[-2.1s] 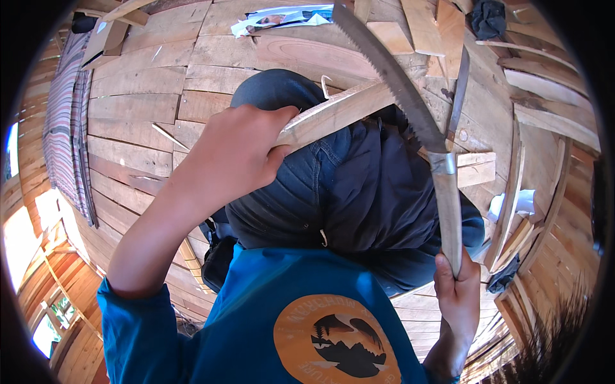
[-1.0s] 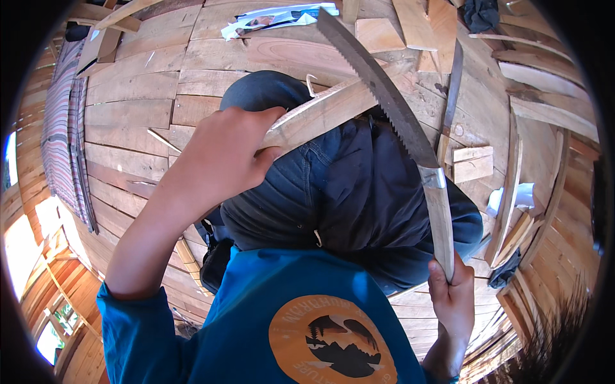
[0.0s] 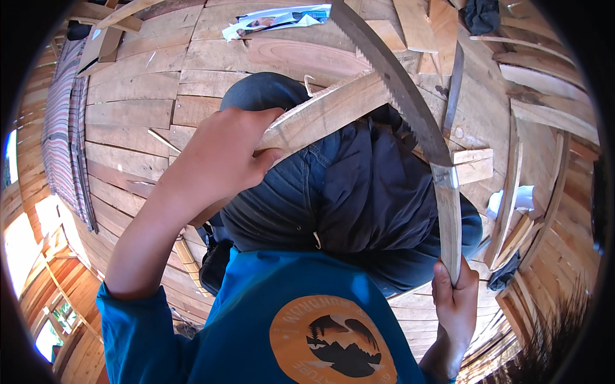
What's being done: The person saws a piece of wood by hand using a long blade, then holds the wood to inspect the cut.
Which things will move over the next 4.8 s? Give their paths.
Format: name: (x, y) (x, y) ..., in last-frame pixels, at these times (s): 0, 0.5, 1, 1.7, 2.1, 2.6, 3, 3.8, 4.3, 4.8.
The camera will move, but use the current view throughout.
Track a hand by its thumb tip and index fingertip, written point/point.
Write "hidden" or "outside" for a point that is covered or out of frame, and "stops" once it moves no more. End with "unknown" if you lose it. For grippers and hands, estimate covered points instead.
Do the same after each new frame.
tapered wooden board: (309, 121) (310, 121) (312, 122) (321, 134) (322, 124) (437, 59) (423, 69) (375, 129) (331, 102) (338, 53)
curved hand saw with wooden handle: (434, 146) (433, 130) (418, 119) (430, 144) (513, 204) (470, 222) (470, 213) (483, 212) stops
left hand: (277, 154)/(277, 115) (276, 154)/(277, 116) (277, 154)/(280, 120) (287, 165)/(289, 137) (280, 163)/(280, 128) (384, 68)/(384, 42) (391, 68)/(393, 56) (339, 114)/(354, 109) (153, 44)/(107, 2) (261, 22)/outside
right hand: (433, 257)/(433, 256) (435, 245)/(436, 244) (430, 235)/(432, 237) (434, 254)/(434, 259) (474, 267)/(468, 273) (440, 245)/(439, 249) (423, 248)/(422, 250) (426, 178)/(435, 164) (396, 174)/(402, 163) (409, 122)/(413, 111)

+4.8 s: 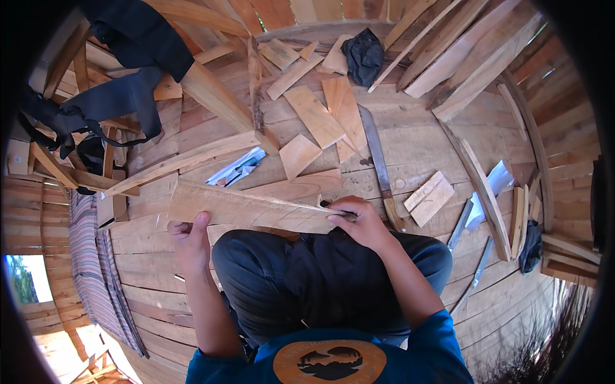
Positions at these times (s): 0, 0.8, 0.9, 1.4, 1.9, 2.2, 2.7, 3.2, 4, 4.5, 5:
tapered wooden board: (255, 210) (268, 167) (268, 166) (273, 179) (271, 179) (268, 178) (268, 182) (273, 180) (261, 212) (172, 343) outside
machete with wooden handle: (380, 167) (377, 162) (379, 158) (345, 186) (325, 199) (320, 193) (316, 196) (324, 194) (314, 213) (255, 292) (261, 278)
left hand: (205, 218)/(197, 202) (250, 171)/(244, 157) (251, 169)/(239, 149) (257, 204)/(254, 171) (255, 192)/(254, 178) (254, 198)/(242, 171) (247, 195)/(237, 168) (252, 201)/(243, 167) (229, 258)/(223, 204) outside/(117, 331) outside/(68, 339)
right hand: (331, 219)/(332, 208) (383, 208)/(392, 207) (384, 204)/(391, 206) (350, 254)/(360, 262) (346, 249)/(356, 250) (347, 255)/(356, 255) (350, 250)/(358, 250) (346, 255)/(358, 259) (338, 272)/(352, 278) (304, 345)/(319, 352) (316, 328)/(323, 340)

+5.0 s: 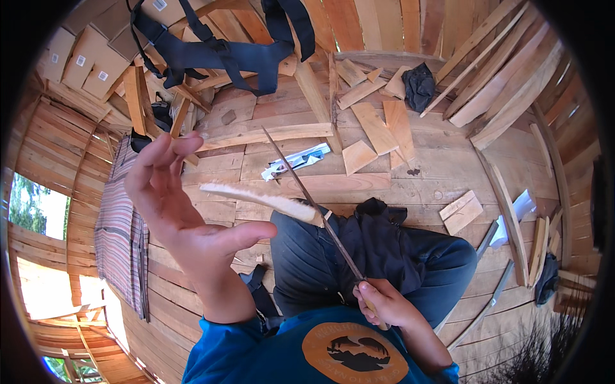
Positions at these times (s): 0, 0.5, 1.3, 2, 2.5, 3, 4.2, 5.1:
tapered wooden board: (272, 203) (285, 176) (276, 183) (294, 197) (288, 194) (292, 195) (293, 154) (358, 214)
machete with wooden handle: (325, 223) (341, 242) (321, 214) (318, 224) (316, 224) (314, 225) (390, 202) (326, 206)
left hand: (283, 252)/(172, 147) (335, 221)/(253, 143) (289, 230)/(221, 148) (312, 261)/(226, 180) (306, 249)/(222, 174) (314, 243)/(218, 181) (261, 132)/(214, 127) (340, 235)/(329, 232)
right hand: (361, 281)/(361, 302) (360, 277)/(359, 296) (369, 267)/(361, 297) (361, 280)/(363, 302) (349, 286)/(357, 298) (349, 288)/(358, 293) (381, 280)/(392, 280) (348, 285)/(360, 285)

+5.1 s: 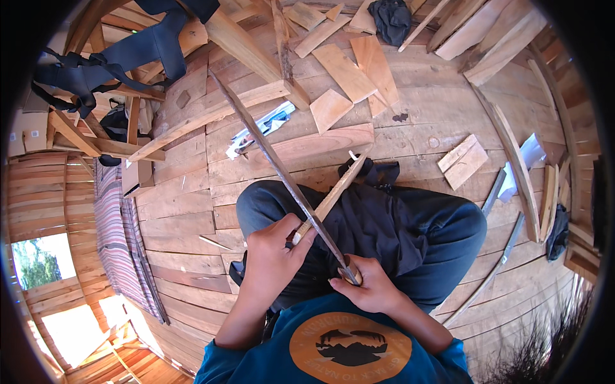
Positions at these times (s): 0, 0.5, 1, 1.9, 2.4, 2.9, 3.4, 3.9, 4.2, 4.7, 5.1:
tapered wooden board: (332, 197) (335, 208) (336, 204) (316, 215) (299, 198) (285, 161) (289, 167) (290, 170) (291, 174) (288, 176) (287, 178)
machete with wooden handle: (293, 189) (302, 191) (298, 198) (300, 198) (320, 173) (308, 157) (323, 160) (260, 160) (265, 157) (272, 147) (278, 150)
left hand: (312, 228)/(299, 226) (323, 243)/(313, 238) (318, 243)/(309, 242) (297, 247)/(285, 252) (285, 221)/(268, 229) (274, 172)/(259, 172) (273, 189)/(258, 184) (268, 195)/(249, 190) (270, 202)/(254, 195) (273, 202)/(250, 196) (273, 204)/(248, 198)
right hand: (334, 280)/(348, 279) (348, 276)/(359, 274) (345, 273)/(355, 270) (349, 279)/(357, 277) (356, 258)/(365, 256) (338, 244)/(355, 246) (344, 242)/(354, 243) (326, 240)/(332, 239) (314, 238)/(327, 242) (313, 228)/(328, 232) (322, 227)/(333, 230)

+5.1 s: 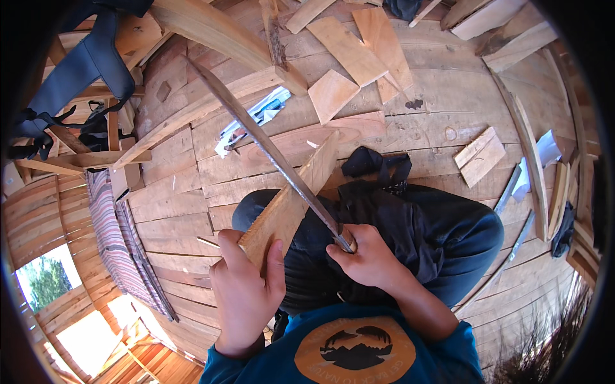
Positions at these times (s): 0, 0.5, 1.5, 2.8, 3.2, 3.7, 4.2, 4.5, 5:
tapered wooden board: (288, 205) (290, 204) (303, 202) (304, 209) (305, 212) (307, 212) (303, 212) (300, 209) (300, 208)
machete with wooden handle: (274, 156) (280, 155) (270, 198) (261, 210) (260, 207) (273, 207) (287, 192) (290, 187) (285, 195)
left hand: (275, 240)/(244, 236) (272, 240)/(245, 235) (267, 257)/(270, 238) (276, 258)/(277, 245) (278, 260)/(278, 250) (279, 256)/(282, 243) (275, 253)/(278, 240) (274, 251)/(275, 238) (273, 248)/(273, 235)
right hand: (331, 246)/(344, 248) (337, 243)/(350, 246) (343, 285)/(360, 277) (349, 282)/(359, 283) (349, 282)/(358, 282) (352, 281)/(368, 285) (357, 272)/(373, 275) (358, 270)/(370, 272) (356, 279)/(371, 282)

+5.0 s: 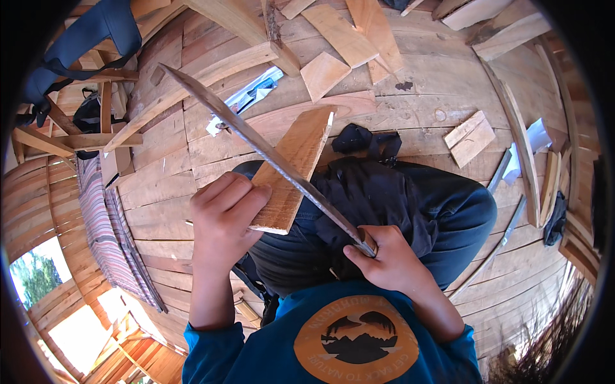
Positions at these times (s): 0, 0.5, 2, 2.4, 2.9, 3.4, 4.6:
machete with wooden handle: (276, 160) (252, 168) (277, 148) (285, 147) (288, 145) (288, 148) (267, 143)
left hand: (262, 210)/(263, 193) (255, 212)/(255, 194) (261, 213)/(261, 194) (263, 210)/(261, 193) (261, 208)/(259, 191) (262, 210)/(261, 193) (272, 192)/(261, 185)
right hand: (349, 248)/(365, 252) (337, 240)/(350, 244) (343, 227)/(359, 231) (349, 223)/(360, 226) (353, 220)/(360, 223) (351, 230)/(359, 232) (332, 238)/(340, 249)

